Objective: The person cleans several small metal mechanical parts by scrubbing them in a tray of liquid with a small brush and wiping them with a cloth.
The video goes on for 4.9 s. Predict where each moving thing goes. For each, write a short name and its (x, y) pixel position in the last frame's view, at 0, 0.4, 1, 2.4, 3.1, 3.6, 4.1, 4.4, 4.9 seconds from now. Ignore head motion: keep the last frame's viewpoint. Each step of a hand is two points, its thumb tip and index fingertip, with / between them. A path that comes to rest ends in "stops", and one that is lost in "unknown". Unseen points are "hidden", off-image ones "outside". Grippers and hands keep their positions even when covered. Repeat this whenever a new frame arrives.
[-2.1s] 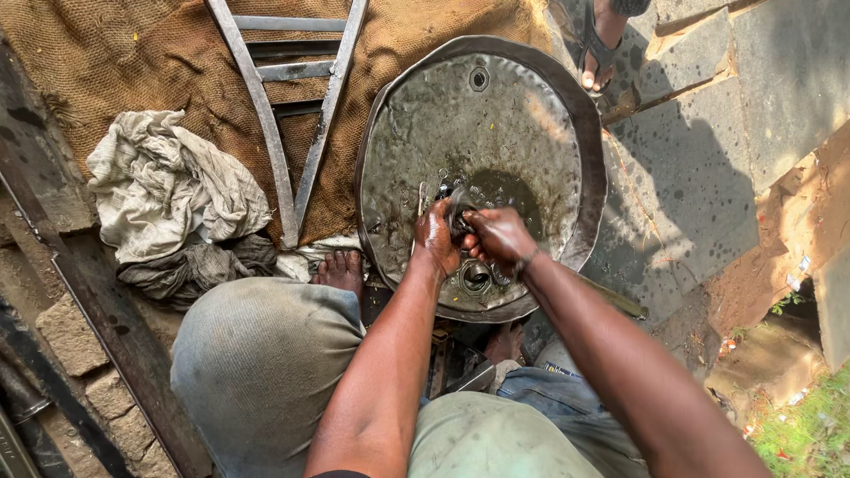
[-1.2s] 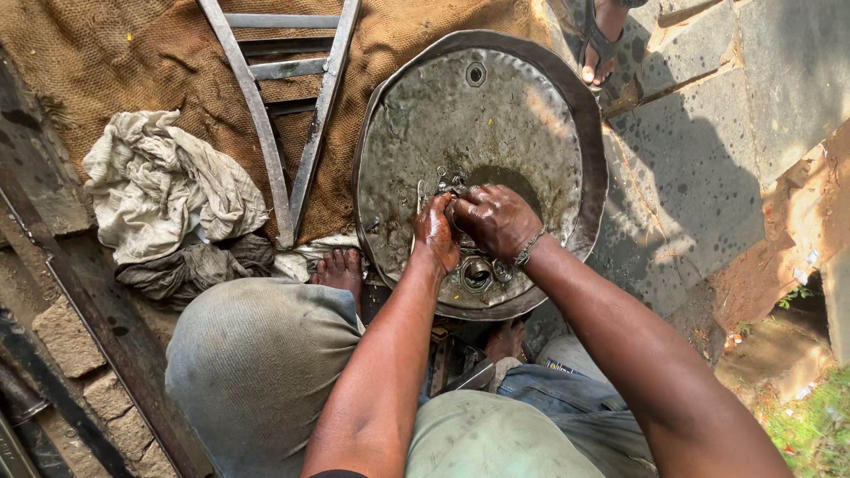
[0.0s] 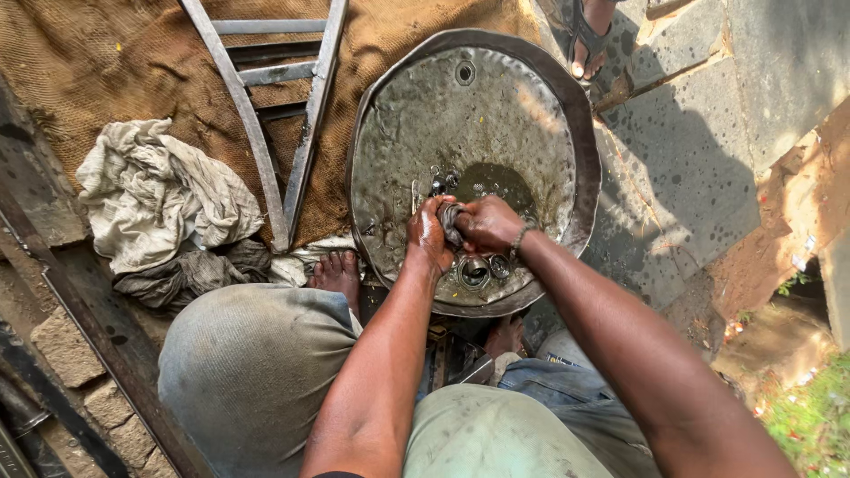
long rusty metal lever with socket end: (542, 271) (546, 263) (535, 267) (547, 264) (550, 263) (550, 273) (555, 277) (552, 275) (559, 281)
small dirty grey cloth wad: (452, 219) (448, 216) (446, 208) (478, 237) (476, 222) (472, 239) (455, 224) (477, 228) (485, 200)
left hand: (435, 198)/(450, 199) (433, 197)/(448, 196) (422, 191)/(443, 195) (445, 193)/(444, 199) (446, 201)/(446, 199) (404, 180)/(418, 195) (415, 180)/(439, 192) (398, 194)/(431, 204) (394, 197)/(439, 205)
right hand: (457, 221)/(459, 229) (460, 230)/(461, 239) (453, 224)/(455, 205) (471, 235)/(475, 228) (473, 220)/(481, 215) (471, 237)/(472, 234) (457, 219)/(459, 220) (475, 217)/(471, 223) (486, 221)/(486, 195)

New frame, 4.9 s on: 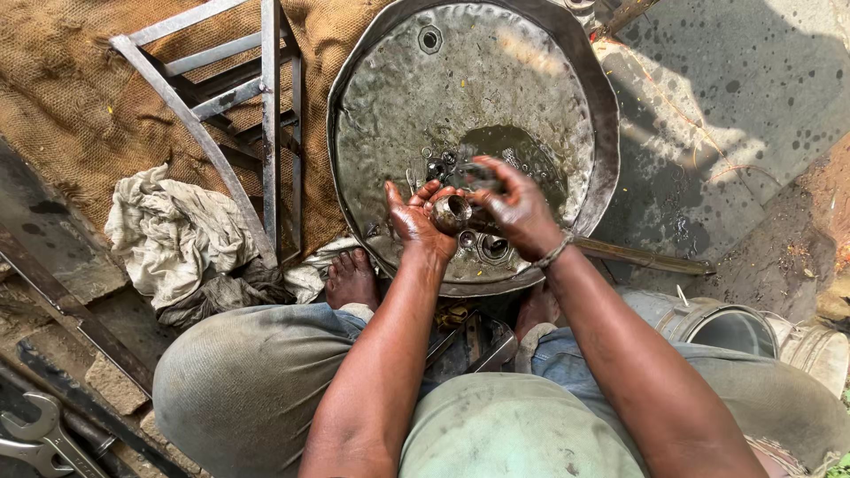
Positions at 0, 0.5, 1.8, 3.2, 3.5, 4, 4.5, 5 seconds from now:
long rusty metal lever with socket end: (576, 246) (573, 249) (572, 238) (556, 216) (552, 232) (549, 245) (552, 239) (585, 240)
old toothbrush: (413, 199) (413, 199) (413, 199) (413, 199) (460, 261) (463, 268) (400, 231) (400, 231)
left hand: (384, 187)/(433, 185) (384, 180)/(438, 180) (447, 177)/(449, 174) (427, 183)/(449, 174) (423, 181)/(453, 174) (433, 179)/(452, 176) (430, 183)/(459, 186) (432, 184)/(468, 188)
right hand: (474, 197)/(471, 169) (451, 203)/(447, 185) (477, 272)/(474, 255) (466, 220)/(467, 208) (488, 280)/(482, 271) (500, 276)/(499, 272) (456, 267)/(465, 241) (468, 280)/(479, 255)

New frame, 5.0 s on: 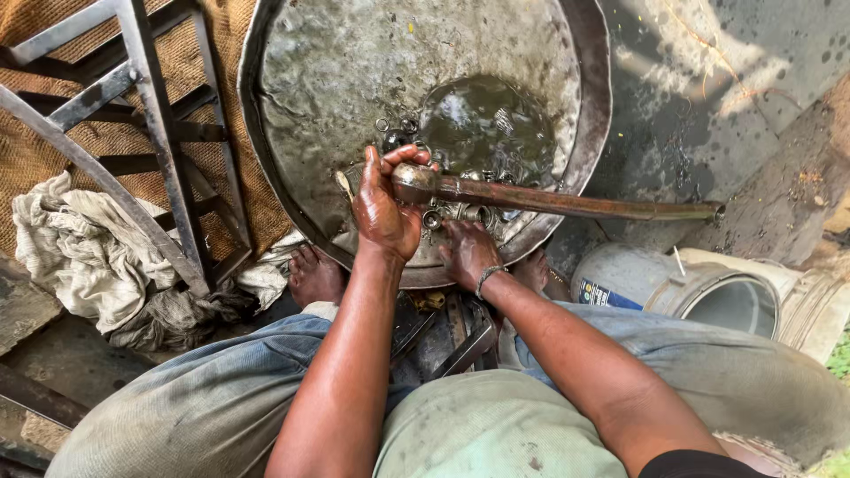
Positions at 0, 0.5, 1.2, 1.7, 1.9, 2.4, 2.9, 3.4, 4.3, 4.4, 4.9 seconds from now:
long rusty metal lever with socket end: (558, 203) (551, 210) (521, 198) (537, 209) (546, 203) (534, 186) (547, 200) (552, 213) (551, 194) (523, 191) (543, 215)
knife with yellow handle: hidden hidden hidden hidden hidden hidden (518, 218) (562, 249) (723, 366) outside (490, 183)
left hand: (363, 151)/(409, 151) (399, 154)/(400, 146) (454, 149)/(431, 140) (424, 151)/(410, 150) (398, 155)/(391, 153) (347, 180)/(352, 182) (371, 194)/(382, 191) (388, 196)/(390, 186) (338, 162)/(353, 159) (354, 156)/(366, 154) (362, 143)/(400, 149)
right hand: (438, 245)/(449, 214) (452, 235)/(453, 220) (523, 205)/(524, 182) (696, 195)/(703, 177) (806, 196)/(811, 180) outside (530, 290)/(526, 286) (494, 236)/(488, 236) (709, 369)/(708, 361) (824, 379)/(820, 376) (518, 172)/(528, 174)

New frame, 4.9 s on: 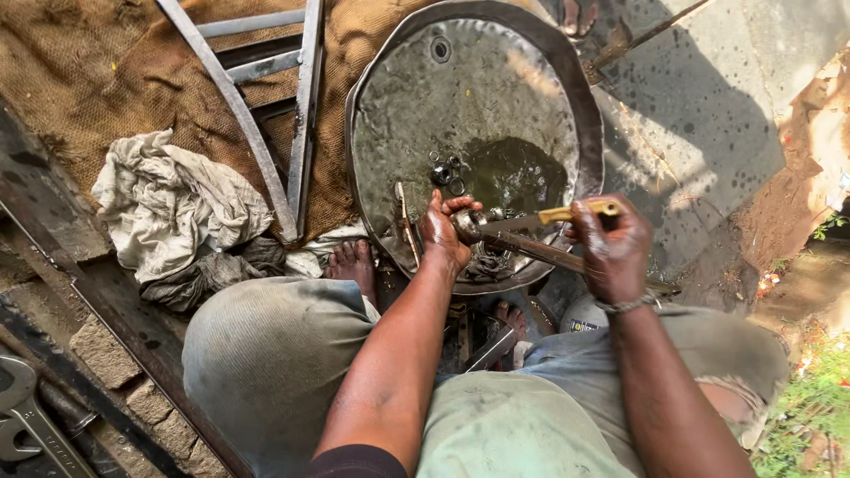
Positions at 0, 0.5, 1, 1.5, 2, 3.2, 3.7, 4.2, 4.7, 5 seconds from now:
long rusty metal lever with socket end: (560, 259) (573, 253) (560, 245) (558, 235) (570, 239) (583, 241) (583, 242) (578, 241) stops
knife with yellow handle: (547, 216) (502, 201) (489, 144) (453, 156) (496, 120) (480, 134) (500, 117) (517, 122) (528, 118) (545, 115)
left hand: (433, 190)/(464, 197) (445, 185)/(470, 201) (439, 186)/(486, 182) (443, 183)/(485, 177) (513, 195)/(500, 184) (511, 189)/(512, 182) (532, 198)/(509, 190) (532, 197)/(502, 181) (528, 194)/(493, 176) (528, 194)/(495, 175)
right hand: (576, 205)/(580, 209) (483, 217)/(486, 214) (480, 178)/(482, 176) (459, 175)/(459, 171) (482, 153)/(492, 158) (485, 166)/(485, 160) (486, 150)/(498, 156) (495, 153)/(498, 156) (503, 143)/(506, 145) (515, 138)/(516, 141)

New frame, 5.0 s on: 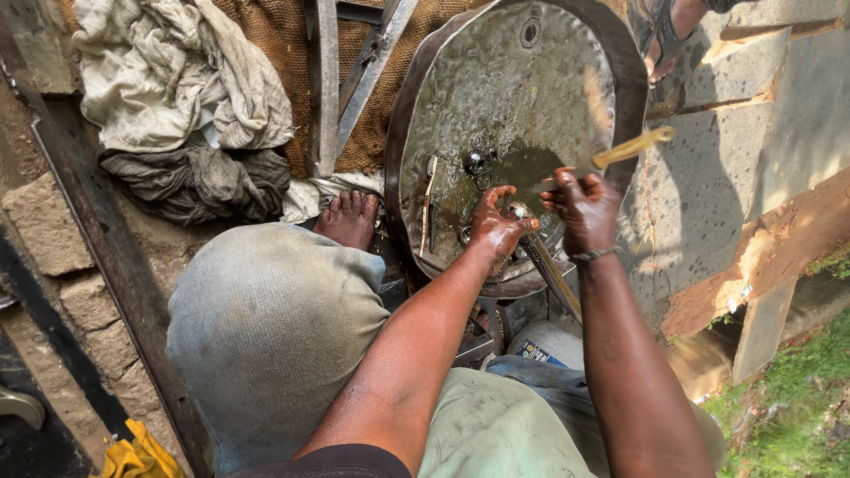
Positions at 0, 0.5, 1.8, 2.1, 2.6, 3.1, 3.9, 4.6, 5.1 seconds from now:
long rusty metal lever with socket end: (559, 287) (560, 280) (564, 304) (559, 299) (556, 299) (567, 310) (552, 291) (542, 281) (547, 290)
knife with yellow handle: (596, 163) outside (620, 215) (611, 213) (569, 202) (651, 242) (584, 232) (575, 229) (574, 184)
left hand: (535, 226)/(511, 191) (520, 224)/(501, 195) (524, 217)/(528, 216) (537, 220)/(534, 221) (509, 192)/(531, 218) (511, 192)/(527, 218) (494, 213)/(492, 208) (505, 218)/(494, 203) (496, 219)/(490, 212)
right hand: (563, 173)/(561, 175) (811, 294)/(811, 299) (583, 216)/(581, 211) (572, 216)/(572, 212) (546, 226)/(551, 219) (642, 260)/(639, 260) (575, 232)/(573, 230) (559, 229)/(564, 233) (556, 204)/(561, 206)

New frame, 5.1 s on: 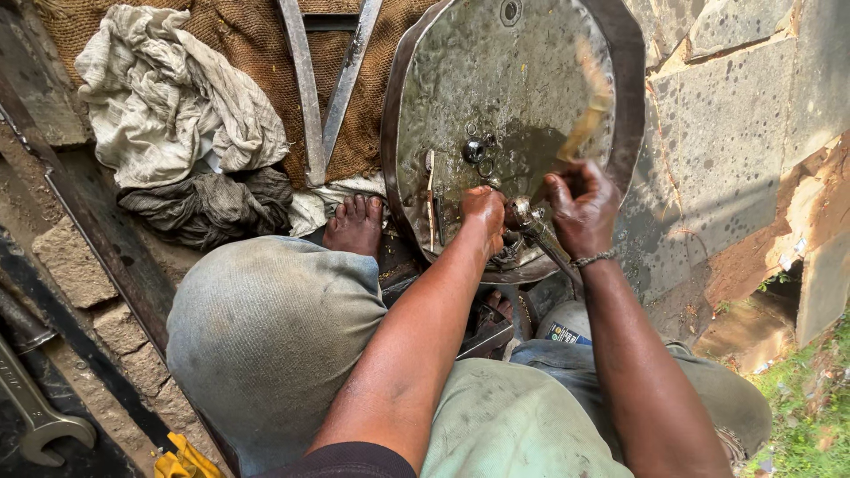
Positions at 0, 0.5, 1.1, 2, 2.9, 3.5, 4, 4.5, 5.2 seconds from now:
long rusty metal lever with socket end: (567, 266) (569, 268) (568, 269) (565, 280) (558, 279) (554, 275) (545, 275) (554, 285) (609, 287)
knife with yellow handle: (568, 151) (588, 156) (595, 188) (502, 175) (476, 217) (483, 191) (474, 199) (562, 190) (546, 204)
left hand: (503, 201)/(497, 195) (508, 202)/(482, 186) (510, 202)/(498, 181) (459, 177)/(480, 193) (444, 172)/(490, 195) (447, 165)/(486, 193) (446, 171)/(488, 194) (447, 166)/(479, 192) (499, 146)/(509, 169)
right hand: (553, 175)/(559, 177) (565, 173)/(572, 176) (570, 195)/(579, 194) (504, 199)/(498, 197) (484, 227)/(479, 204) (490, 221)/(487, 218) (480, 227)/(472, 205) (525, 195)/(525, 202) (542, 226)/(536, 231)

